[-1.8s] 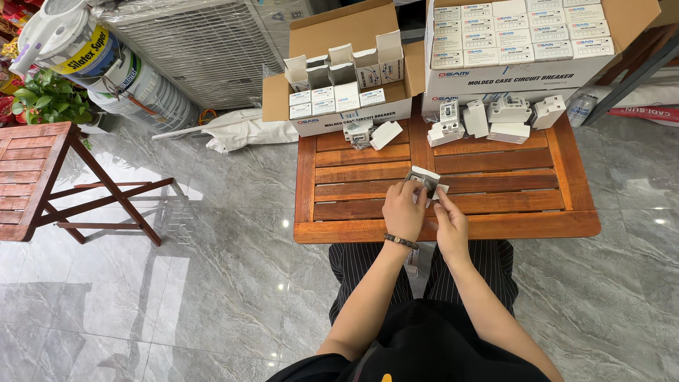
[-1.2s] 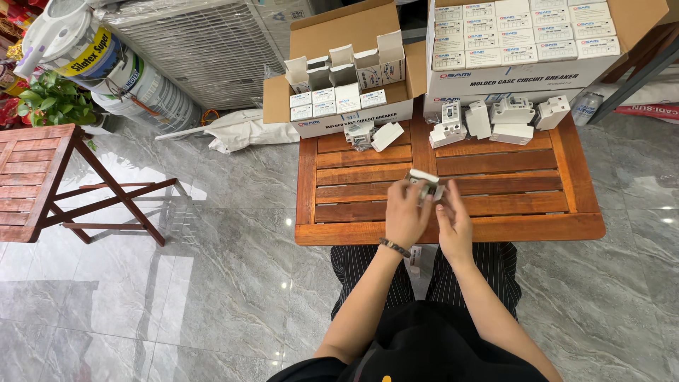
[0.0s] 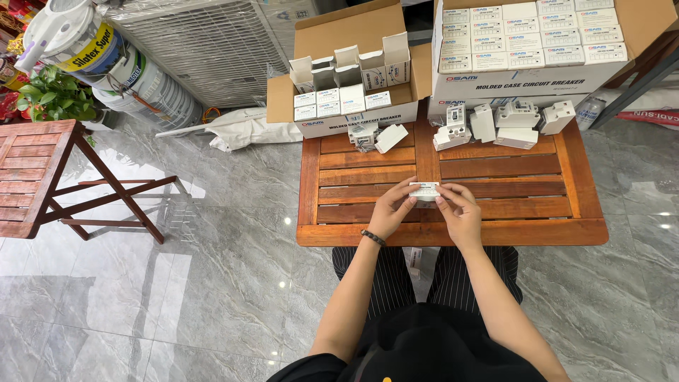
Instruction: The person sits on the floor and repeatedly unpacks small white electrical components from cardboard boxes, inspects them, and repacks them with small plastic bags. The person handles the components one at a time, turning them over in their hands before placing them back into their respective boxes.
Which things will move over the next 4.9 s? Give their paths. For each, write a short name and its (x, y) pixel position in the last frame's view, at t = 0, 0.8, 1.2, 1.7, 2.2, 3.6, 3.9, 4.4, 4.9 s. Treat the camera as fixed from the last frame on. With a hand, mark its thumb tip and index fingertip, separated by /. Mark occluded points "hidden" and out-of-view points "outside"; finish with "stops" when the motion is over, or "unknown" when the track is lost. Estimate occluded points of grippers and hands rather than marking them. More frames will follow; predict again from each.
small white breaker box: (424, 194) (423, 196) (422, 197) (422, 198) (422, 198) (379, 78) (379, 92) stops
left hand: (415, 197)/(421, 184) (414, 201)/(423, 191) (415, 202)/(423, 192) (416, 202)/(423, 192) (416, 203)/(422, 193) (374, 85)/(384, 59) (372, 94)/(384, 87) (340, 83)/(337, 84) (336, 87)/(337, 79)
right hand: (438, 196)/(438, 185) (429, 197)/(430, 194) (430, 197)/(428, 193) (430, 200)/(427, 196) (430, 201)/(428, 199) (448, 184)/(453, 178) stops

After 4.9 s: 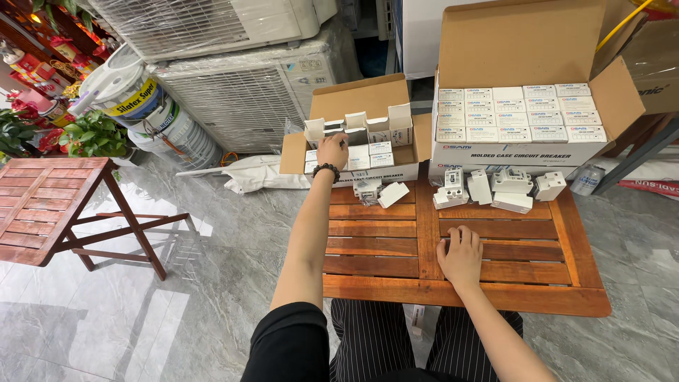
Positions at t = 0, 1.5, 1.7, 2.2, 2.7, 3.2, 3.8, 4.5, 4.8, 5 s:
open empty white breaker box: (334, 136) (428, 199) stops
white circuit breaker: (367, 188) (367, 188) (367, 188) (372, 189) (371, 190) (364, 202) (391, 233) (418, 254) stops
white circuit breaker: (394, 194) (394, 194) (394, 195) (392, 213) stops
small clear bag of screws: hidden hidden hidden hidden hidden hidden (375, 215) (376, 238) (375, 238) (370, 247)
left hand: (345, 144)/(346, 137) (414, 199)/(411, 203) (418, 191)/(409, 199) (372, 201)/(368, 182) (369, 201)/(365, 187) (364, 215)/(355, 193) (387, 238)/(383, 222) (381, 233)/(370, 219) (395, 241)/(367, 218) (400, 251)/(382, 226)
right hand: (445, 239)/(450, 233) (449, 241)/(454, 234) (448, 241)/(452, 233) (448, 241)/(453, 233) (447, 240)/(452, 233) (445, 243)/(451, 236) (424, 258)/(431, 237) (416, 267)/(428, 246) (418, 265)/(429, 245) (420, 263)/(434, 243)

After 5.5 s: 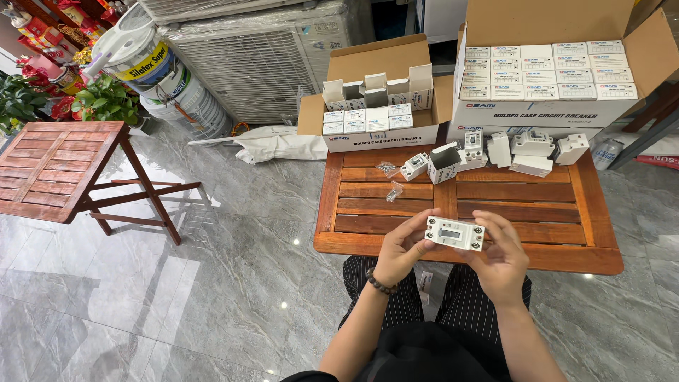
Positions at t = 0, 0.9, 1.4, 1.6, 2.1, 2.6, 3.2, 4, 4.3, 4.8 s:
white circuit breaker: (454, 233) (452, 238) (443, 250) (444, 248) (441, 247) (452, 246) stops
left hand: (433, 241)/(433, 210) (430, 236)/(436, 209) (436, 243)/(436, 218) (431, 238)/(445, 217) (438, 249)/(440, 220) (425, 243)/(440, 216) (429, 253)/(416, 218) (427, 251)/(418, 219) (429, 259)/(431, 232) (430, 256)/(425, 227)
right hand: (457, 248)/(477, 220) (448, 259)/(466, 224) (436, 269)/(456, 239) (439, 264)/(459, 239) (438, 265)/(457, 238) (449, 268)/(486, 257) (467, 259)/(489, 232) (470, 267)/(498, 251) (472, 266)/(489, 248) (467, 264)/(483, 244)

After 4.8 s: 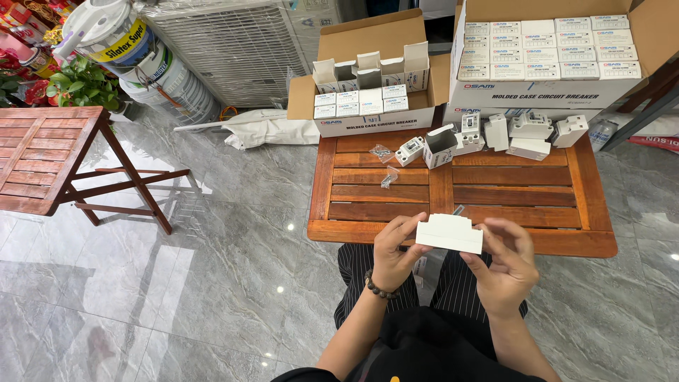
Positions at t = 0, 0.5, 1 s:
left hand: (429, 245)/(423, 215) (441, 255)/(420, 208) (424, 233)/(417, 204)
right hand: (466, 253)/(483, 231) (476, 243)/(487, 225) (452, 247)/(472, 214)

